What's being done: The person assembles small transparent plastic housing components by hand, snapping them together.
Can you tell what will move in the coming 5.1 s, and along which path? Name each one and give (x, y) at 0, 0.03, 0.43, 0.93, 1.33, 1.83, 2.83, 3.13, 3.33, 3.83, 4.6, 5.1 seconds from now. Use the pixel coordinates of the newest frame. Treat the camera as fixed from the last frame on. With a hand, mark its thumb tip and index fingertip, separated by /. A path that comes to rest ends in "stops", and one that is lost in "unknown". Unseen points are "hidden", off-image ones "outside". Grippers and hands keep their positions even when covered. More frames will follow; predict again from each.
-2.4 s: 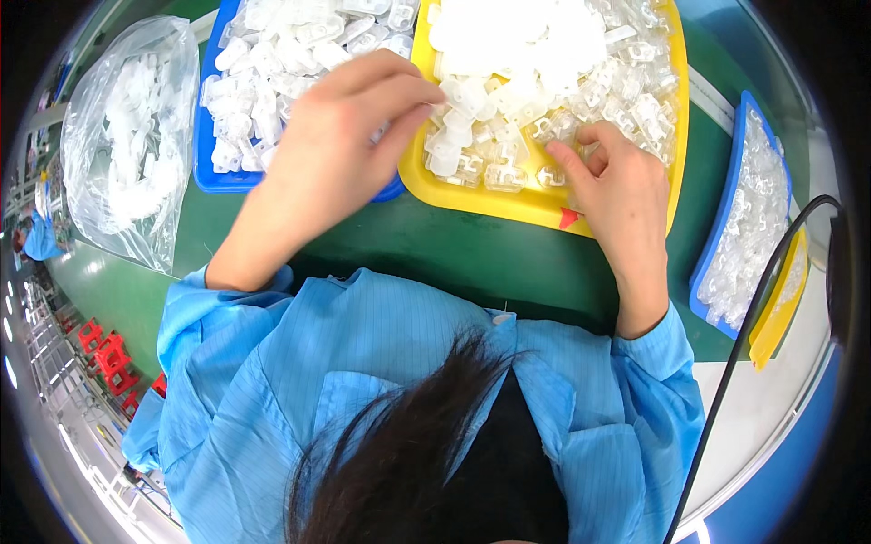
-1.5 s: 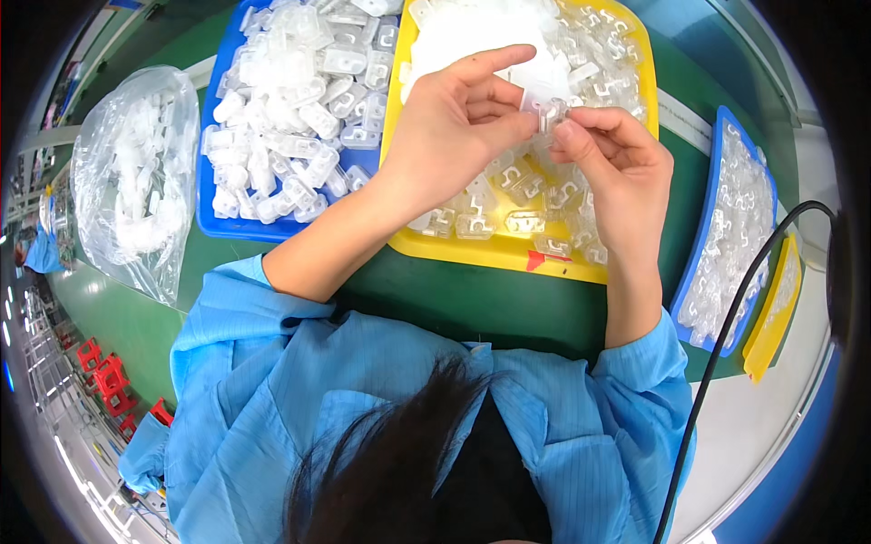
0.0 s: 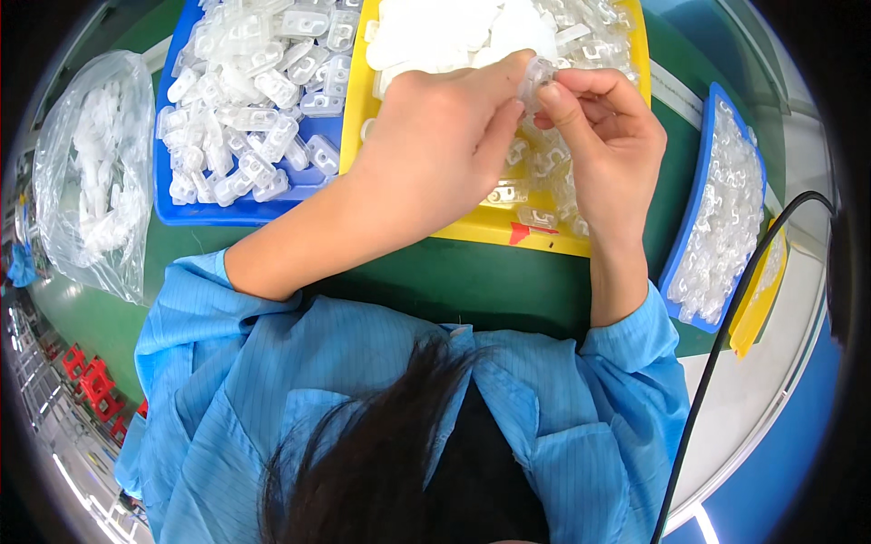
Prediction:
small clear plastic housing: (536, 82) (534, 82) (533, 81) (535, 76) (535, 80) (546, 117) (535, 106) (536, 108) (534, 117) (552, 99) (544, 103) (557, 90)
left hand: (512, 111)/(530, 69) (511, 111)/(530, 68) (515, 115)/(526, 76) (525, 115)/(522, 62) (530, 112)/(542, 44) (540, 131)/(543, 90) (543, 132)/(555, 89) (539, 130)/(548, 91) (539, 139)/(547, 94) (532, 118)/(556, 80) (542, 123)/(571, 95) (534, 105)/(561, 66)
right hand: (545, 92)/(551, 78) (544, 91)/(550, 78) (543, 89)/(550, 78) (539, 95)/(556, 75) (545, 111)/(557, 87) (564, 133)/(571, 102) (558, 129)/(582, 108) (557, 126)/(587, 105) (557, 129)/(584, 105) (568, 118)/(593, 89) (559, 130)/(588, 111) (571, 117)/(598, 100)

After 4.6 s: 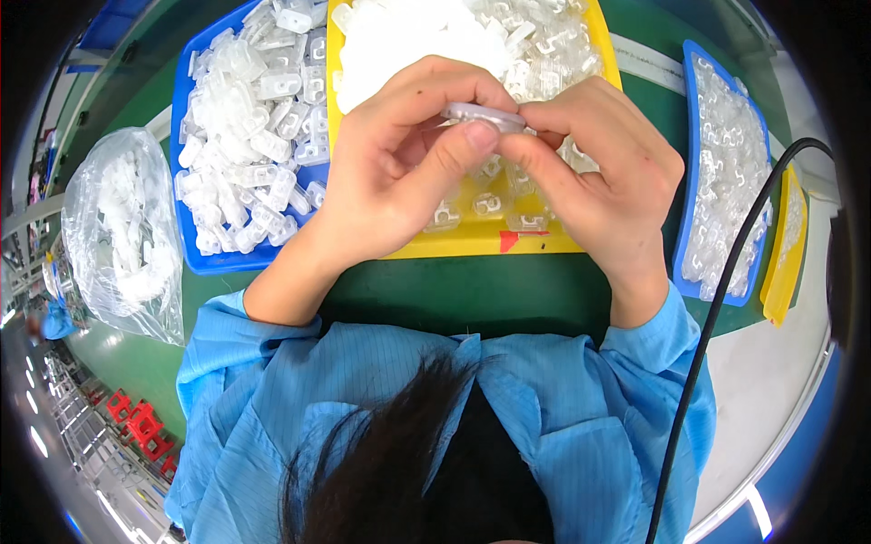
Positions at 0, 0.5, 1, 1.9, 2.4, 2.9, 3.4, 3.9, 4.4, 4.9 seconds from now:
small clear plastic housing: (486, 118) (494, 103) (488, 91) (477, 101) hidden hidden hidden hidden hidden hidden
small clear plastic housing: hidden hidden hidden hidden hidden hidden (488, 89) (495, 99) (493, 104) (494, 110)
left hand: (485, 138)/(508, 104) (474, 124)/(493, 78) (474, 149)/(497, 103) (467, 107)/(510, 76) (235, 113)/(209, 69) (383, 156)/(404, 124) (471, 102)/(478, 72) (474, 117)/(484, 77) (481, 138)/(481, 88) (479, 145)/(481, 88)
right hand: (511, 139)/(531, 114) (517, 124)/(533, 101) (496, 113)/(519, 107) (502, 103)/(490, 138) (511, 197)/(507, 186) (511, 198)/(507, 186) (503, 99)/(502, 86) (510, 104)/(505, 90) (499, 103)/(506, 99) (498, 105)/(510, 104)

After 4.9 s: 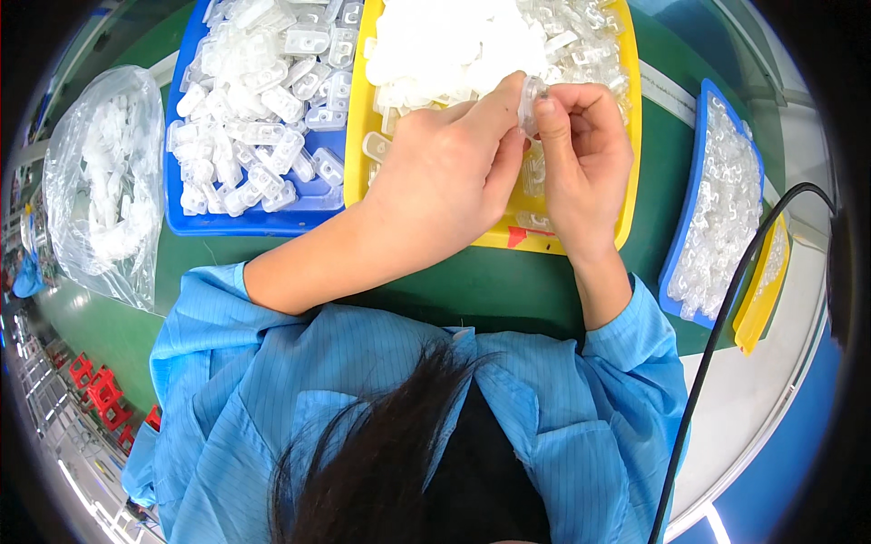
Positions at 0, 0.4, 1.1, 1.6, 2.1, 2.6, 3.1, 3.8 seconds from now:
small clear plastic housing: (531, 105) (533, 107) (531, 94) (531, 122) (529, 120) (541, 146) (534, 141) (542, 106)
left hand: (510, 135)/(523, 81) (514, 140)/(519, 88) (525, 131)/(527, 81) (529, 139)/(547, 110) (527, 134)/(538, 107) (531, 145)/(553, 122) (526, 144)/(549, 125) (529, 115)/(543, 93)
right hand: (536, 101)/(545, 103) (538, 99)/(546, 103) (534, 113)/(555, 96) (552, 142)/(567, 118) (555, 144)/(578, 120) (549, 153)/(566, 127) (542, 155)/(573, 138) (542, 139)/(557, 132)

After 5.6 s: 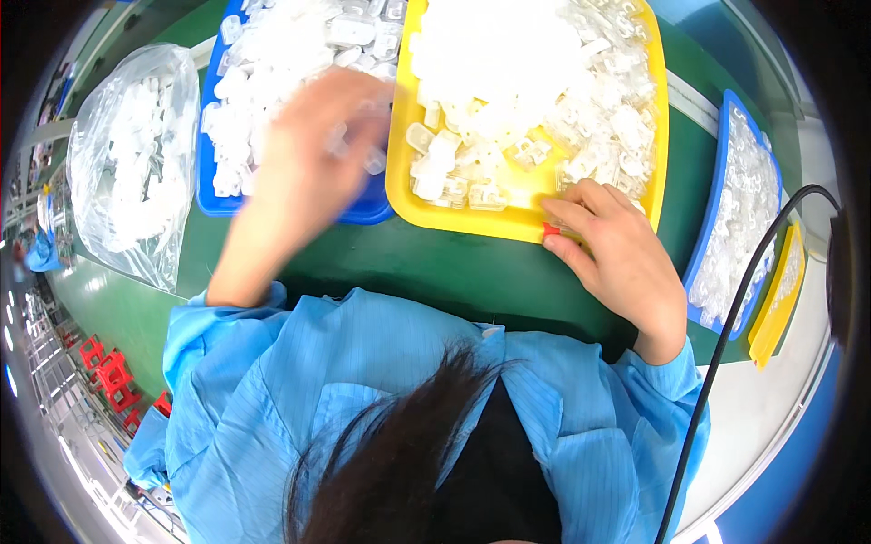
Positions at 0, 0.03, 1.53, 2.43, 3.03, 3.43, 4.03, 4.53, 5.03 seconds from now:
small clear plastic housing: hidden hidden (569, 90) (589, 90) (586, 92) (585, 95) (582, 97) (583, 98) (575, 100)
left hand: (346, 89)/(351, 60) (391, 121)/(404, 99) (554, 107)/(561, 75) (564, 114)/(589, 71) (550, 112)/(569, 68) (557, 111)/(583, 70) (561, 114)/(583, 74) (552, 124)/(577, 73) (549, 136)/(559, 73)
right hand: (561, 237)/(566, 211) (562, 236)/(565, 210) (593, 108)/(595, 90) (602, 112)/(604, 90) (609, 112)/(608, 90) (601, 115)/(602, 94) (597, 120)/(597, 96) (592, 114)/(598, 93) (580, 114)/(587, 99)

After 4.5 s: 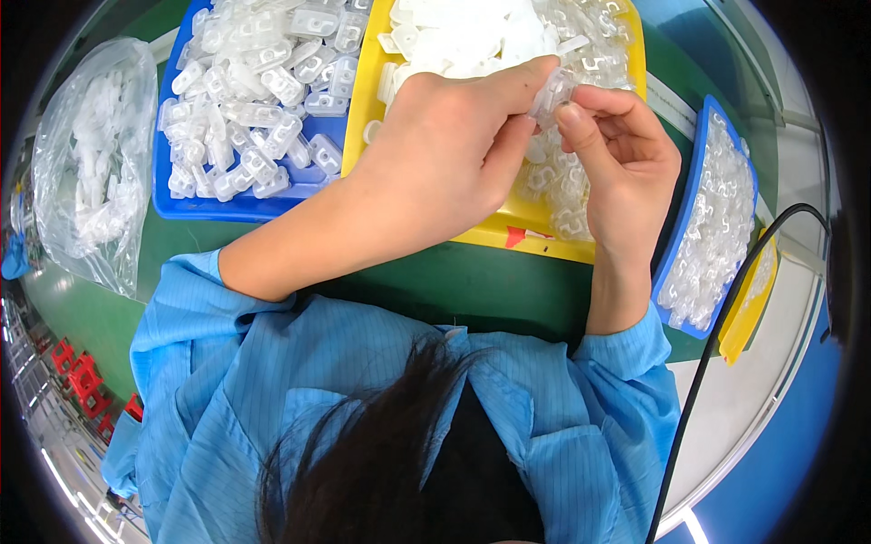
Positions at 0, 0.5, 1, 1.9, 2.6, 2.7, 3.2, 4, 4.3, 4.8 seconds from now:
small clear plastic housing: (553, 97) (543, 99) (538, 116) (529, 145) (478, 119) (483, 122) (528, 108) (558, 113) (563, 97) (559, 100)
left hand: (518, 123)/(548, 70) (514, 136)/(528, 70) (545, 193)/(582, 145) (446, 133)/(460, 106) (422, 123)/(442, 96) (439, 124)/(459, 96) (507, 119)/(523, 89) (542, 143)/(551, 93) (530, 120)/(575, 76) (528, 127)/(566, 80)
right hand: (562, 113)/(569, 91) (548, 113)/(557, 98) (537, 116)/(547, 102) (584, 95)/(596, 88) (496, 137)/(502, 117) (506, 132)/(505, 119) (539, 126)/(544, 96) (575, 129)/(580, 85) (557, 123)/(577, 75) (562, 113)/(566, 66)

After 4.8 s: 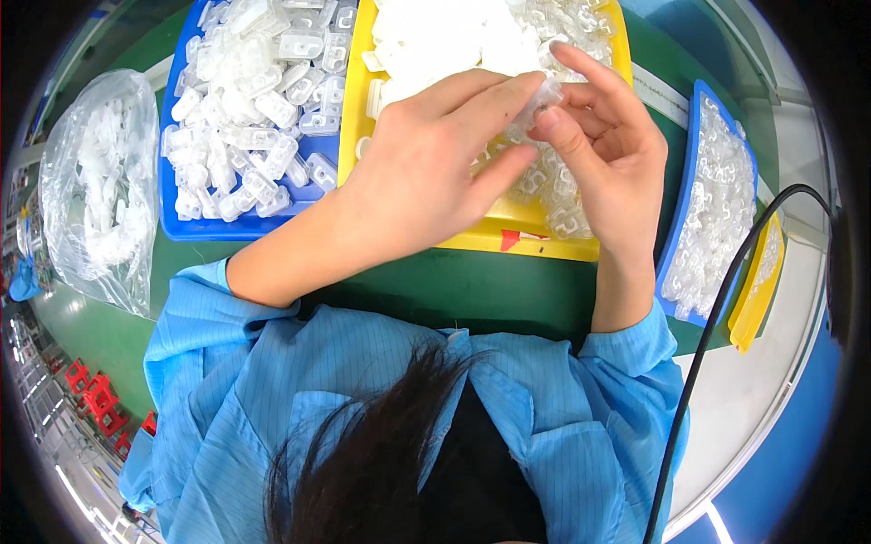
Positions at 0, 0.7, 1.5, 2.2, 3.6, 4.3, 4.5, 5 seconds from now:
small clear plastic housing: (539, 103) (538, 97) (534, 105) (536, 138) (517, 123) (513, 126) (516, 126) (520, 120)
left hand: (511, 133)/(543, 83) (516, 124)/(542, 73) (531, 138)/(543, 82) (511, 145)/(540, 111) (510, 143)/(527, 111) (507, 134)/(527, 118) (509, 136)/(531, 117) (505, 126)/(529, 108)
right hand: (542, 116)/(544, 68) (540, 129)/(542, 95) (548, 130)/(557, 95) (548, 167)/(554, 133) (534, 145)/(556, 114) (528, 147)/(552, 114) (527, 149)/(554, 119) (532, 147)/(570, 121)

